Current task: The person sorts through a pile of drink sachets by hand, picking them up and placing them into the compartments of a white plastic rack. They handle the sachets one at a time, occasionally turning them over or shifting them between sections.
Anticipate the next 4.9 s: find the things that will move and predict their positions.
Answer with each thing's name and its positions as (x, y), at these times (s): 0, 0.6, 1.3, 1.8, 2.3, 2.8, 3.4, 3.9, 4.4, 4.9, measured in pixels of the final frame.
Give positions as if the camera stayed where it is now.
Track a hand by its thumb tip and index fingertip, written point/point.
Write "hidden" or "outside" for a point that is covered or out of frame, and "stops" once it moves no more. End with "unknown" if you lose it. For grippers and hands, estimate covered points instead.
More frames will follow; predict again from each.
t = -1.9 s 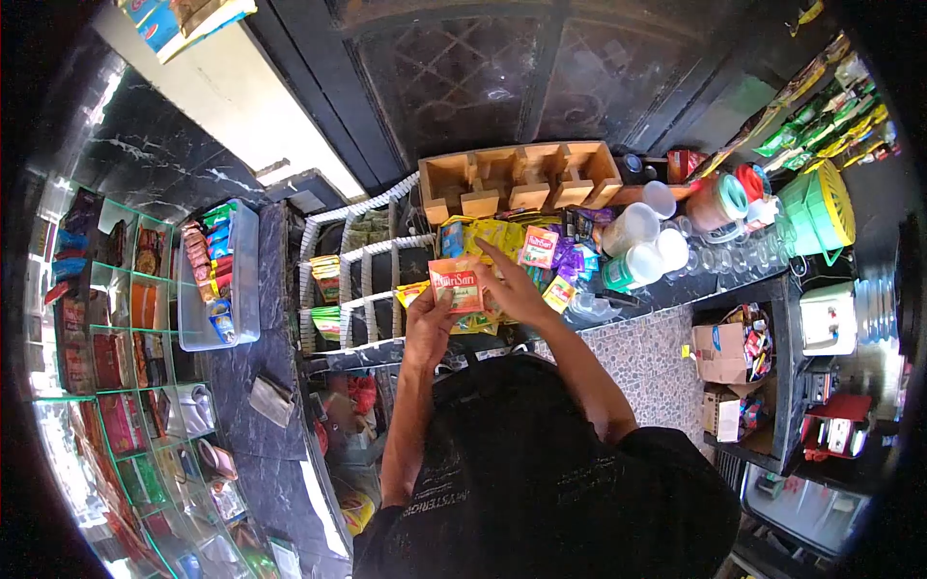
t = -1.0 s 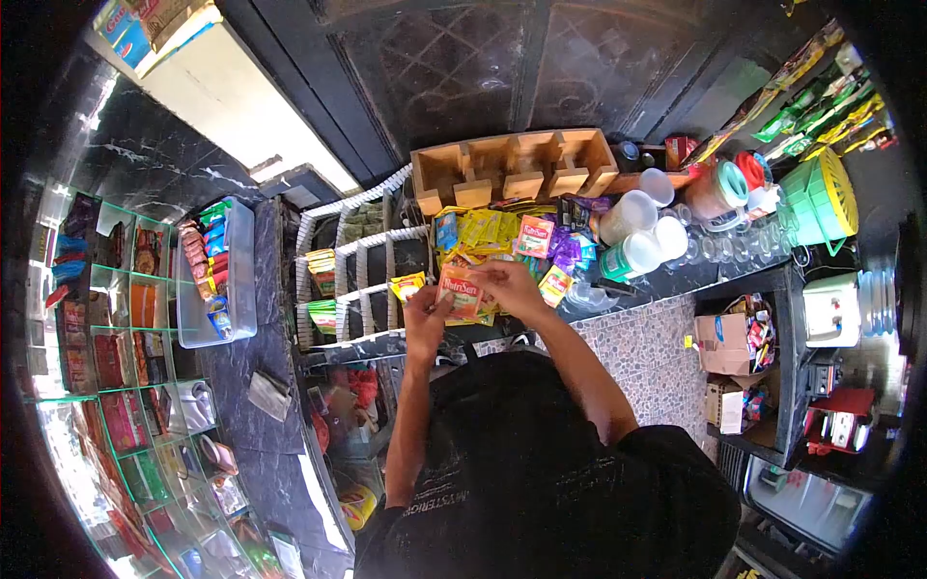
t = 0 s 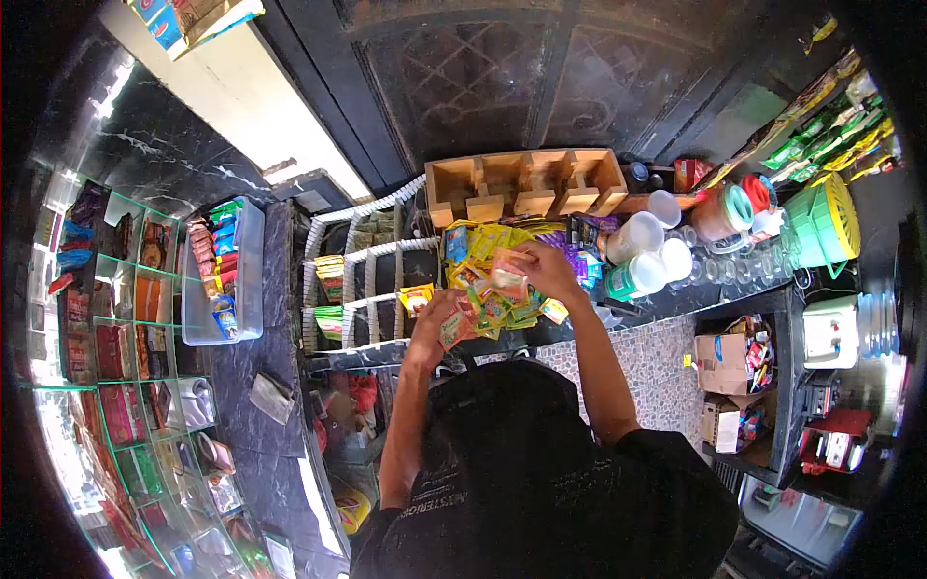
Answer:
orange-red NutriSari sachet bunch: (458, 323) (459, 311) (460, 297) (448, 288) (443, 306) (455, 309) (452, 330) (435, 341) (409, 337) (409, 354)
pink-orange NutriSari sachet: (510, 272) (494, 276) (471, 282) (450, 270) (492, 266) hidden hidden hidden hidden hidden
left hand: (448, 294)/(463, 293) (453, 284)/(466, 278) (449, 287)/(462, 282) (430, 282)/(448, 276) (428, 284)/(444, 277) (436, 281)/(464, 275) (458, 329)/(463, 297) (445, 340)/(452, 308) (354, 347)/(342, 311) outside
right hand: (513, 259)/(518, 252) (456, 316)/(444, 279) (476, 283)/(473, 278) (487, 265)/(491, 244) (503, 257)/(499, 254) (472, 288)/(474, 267) (463, 348)/(438, 294) (450, 354)/(418, 309) (428, 320)/(424, 313) (417, 341)/(413, 334)

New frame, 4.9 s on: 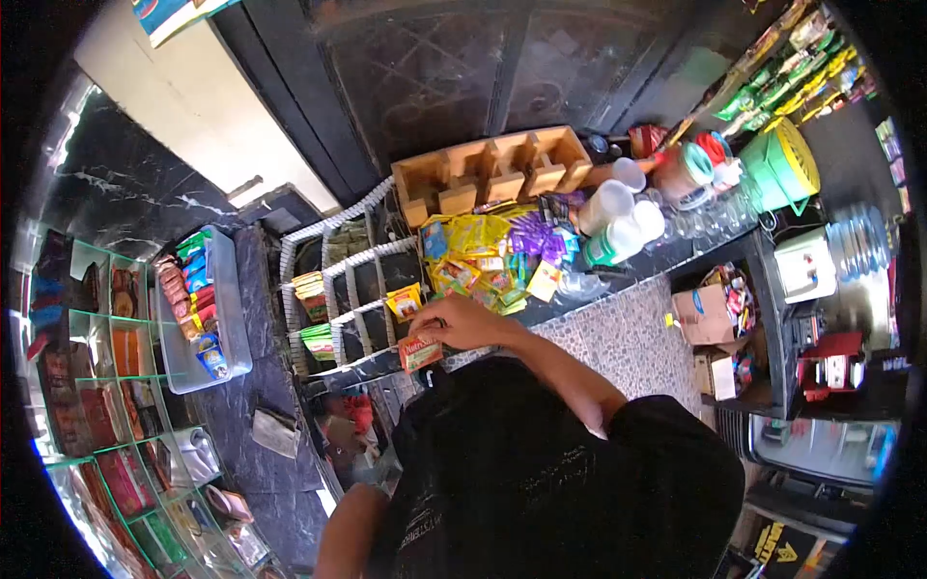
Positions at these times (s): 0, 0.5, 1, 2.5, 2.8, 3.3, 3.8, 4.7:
orange-red NutriSari sachet bunch: (420, 352) (413, 361) (390, 367) (304, 311) (308, 307) (307, 310) (311, 304) (311, 304)
left hand: outside outside (379, 378)/(365, 340) (318, 369)/(325, 364) (318, 368)/(324, 362) (323, 369)/(329, 363) (343, 359)/(350, 356) (453, 324)/(455, 322)
right hand: (423, 338)/(416, 332) (413, 350)/(408, 343) (391, 353)/(386, 345) (307, 303)/(309, 303) (314, 303)/(311, 300) (319, 298)/(313, 288) (389, 315)/(397, 305) (521, 295)/(530, 285)

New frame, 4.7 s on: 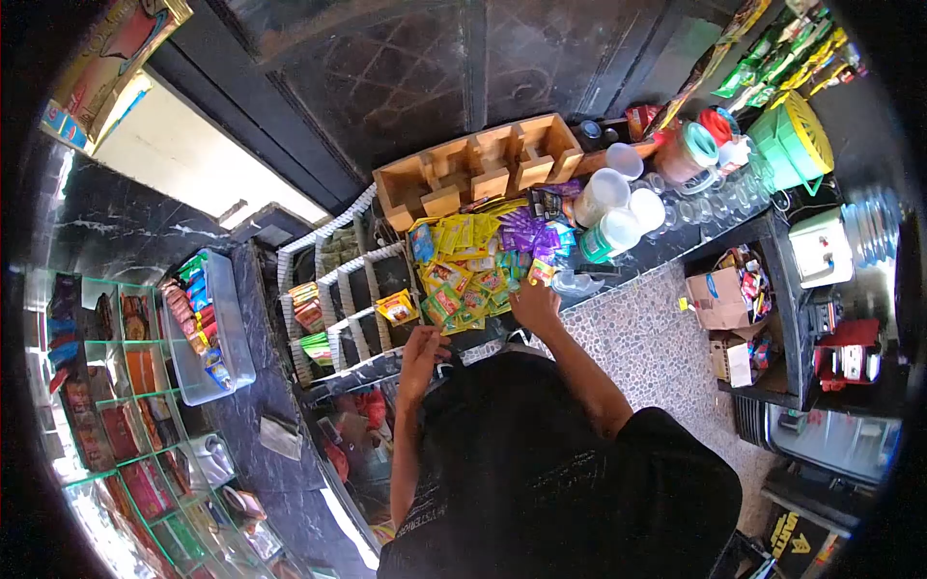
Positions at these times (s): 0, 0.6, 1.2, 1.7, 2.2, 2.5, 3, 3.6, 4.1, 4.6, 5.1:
yellow NutriSari sachet: (540, 275) (513, 302) (474, 340) (430, 337) (368, 351) (374, 347) (422, 344) (425, 353) (414, 349) (406, 336) (412, 358)
green NutriSari sachet: (445, 301) (445, 301) (445, 301) (445, 301) (445, 301) (445, 301) (419, 308) (428, 312) (423, 314) (422, 296) (406, 338)
left hand: (435, 332)/(440, 330) (480, 304)/(489, 297) (447, 316)/(465, 305) (421, 333)/(431, 324) (357, 345)/(369, 334) (363, 342)/(360, 324) (401, 321)/(422, 314) (400, 327)/(422, 320) (405, 329)/(411, 324) (408, 332)/(395, 323) (405, 347)/(397, 344)
right hand: (511, 296)/(521, 285) (503, 308)/(501, 289) (483, 364)/(464, 319) (436, 342)/(418, 307) (452, 311)/(467, 304) (442, 301)/(456, 298) (424, 297)/(427, 282) (447, 271)/(435, 273) (419, 318)/(424, 304) (419, 307)/(422, 292) (403, 345)/(404, 323)

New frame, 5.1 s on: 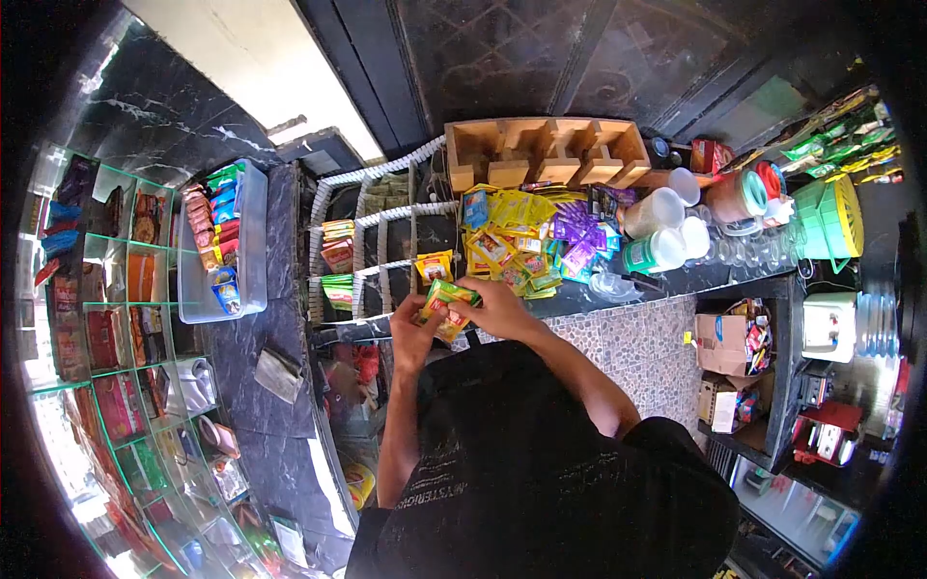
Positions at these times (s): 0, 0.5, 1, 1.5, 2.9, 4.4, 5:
yellow NutriSari sachet: (449, 321) (428, 327) (408, 318) (394, 328) (330, 253) (333, 240) hidden
green NutriSari sachet: (448, 300) (431, 307) (412, 296) (396, 308) (336, 240) (338, 235) hidden
left hand: (446, 309)/(437, 303) (425, 314)/(423, 313) (402, 306)/(400, 312) (388, 311)/(382, 315) (341, 332)/(343, 323) (337, 260)/(319, 244) (335, 267)/(323, 250)
right hand: (451, 306)/(454, 284) (434, 316)/(444, 306) (449, 280)/(452, 268) (393, 324)/(414, 317) (331, 253)/(333, 246) (343, 237)/(337, 218) (339, 235)/(340, 233)

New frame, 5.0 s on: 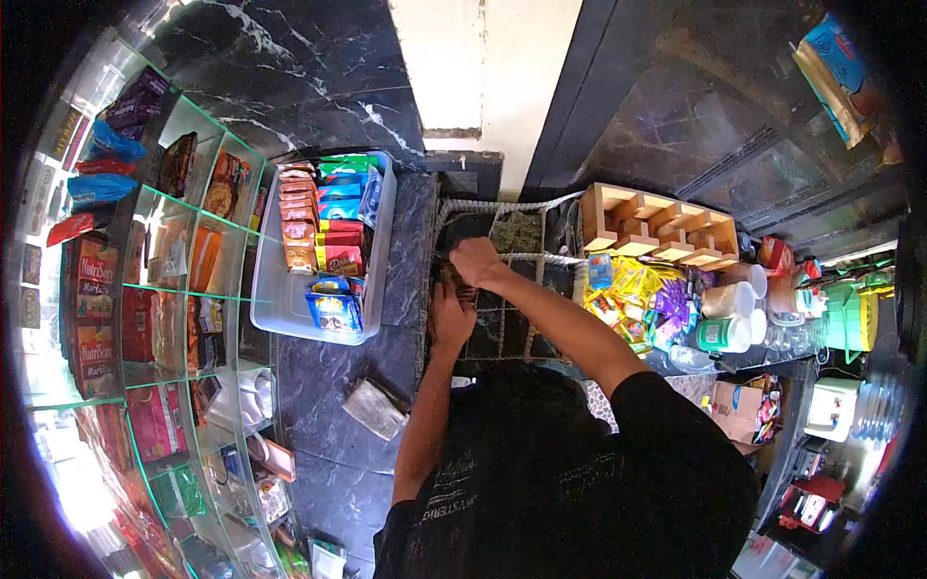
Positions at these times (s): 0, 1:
left hand: (461, 302)/(449, 280) (472, 286)/(461, 267)

